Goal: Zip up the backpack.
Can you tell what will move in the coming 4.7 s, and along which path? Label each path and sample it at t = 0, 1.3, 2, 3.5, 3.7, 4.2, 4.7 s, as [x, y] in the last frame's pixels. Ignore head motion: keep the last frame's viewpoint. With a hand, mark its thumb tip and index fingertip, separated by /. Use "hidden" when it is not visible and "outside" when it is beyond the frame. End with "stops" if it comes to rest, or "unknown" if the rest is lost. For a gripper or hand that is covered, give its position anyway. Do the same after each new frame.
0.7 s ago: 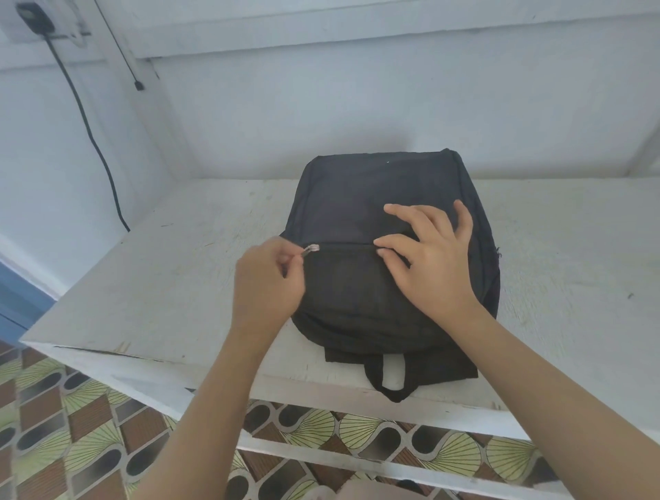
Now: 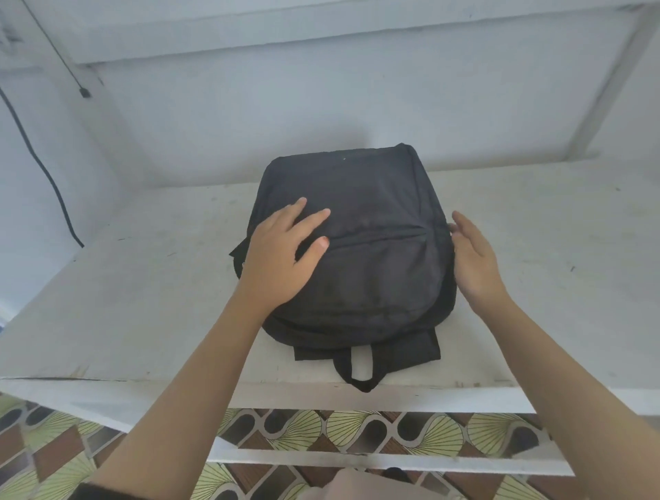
left hand: [322, 235]/[325, 207] [325, 260]/[332, 245] [396, 340]/[408, 349] [248, 339]/[247, 345] [221, 305]/[221, 315] [224, 246]/[226, 256] [265, 275]/[270, 251]
right hand: [457, 233]/[452, 212] [403, 354]/[407, 362] [440, 350]/[422, 324] [344, 337]/[339, 328] [343, 335]/[342, 329] [344, 340]/[345, 331] [374, 345]/[367, 313]

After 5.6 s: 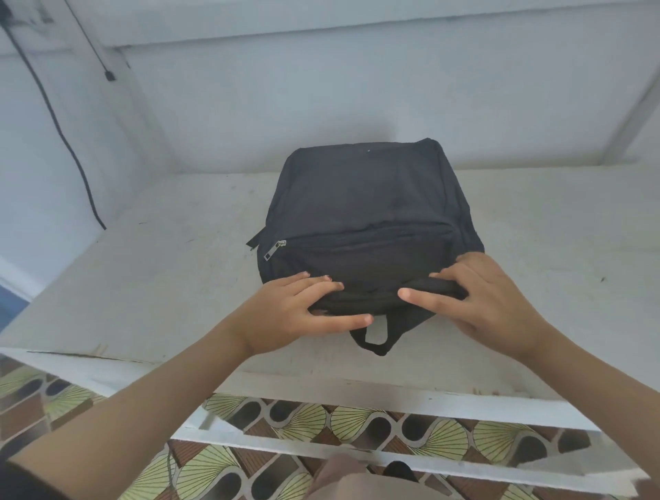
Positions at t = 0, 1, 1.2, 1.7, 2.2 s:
black backpack: [368, 229] [365, 62] [362, 56] [366, 84] [365, 76]
left hand: [320, 300]/[362, 304] [325, 77]/outside [328, 49]/outside [345, 95]/[342, 47] [338, 116]/[326, 61]
right hand: [445, 280]/[405, 275] outside outside [390, 74]/[405, 39] [401, 74]/[418, 34]

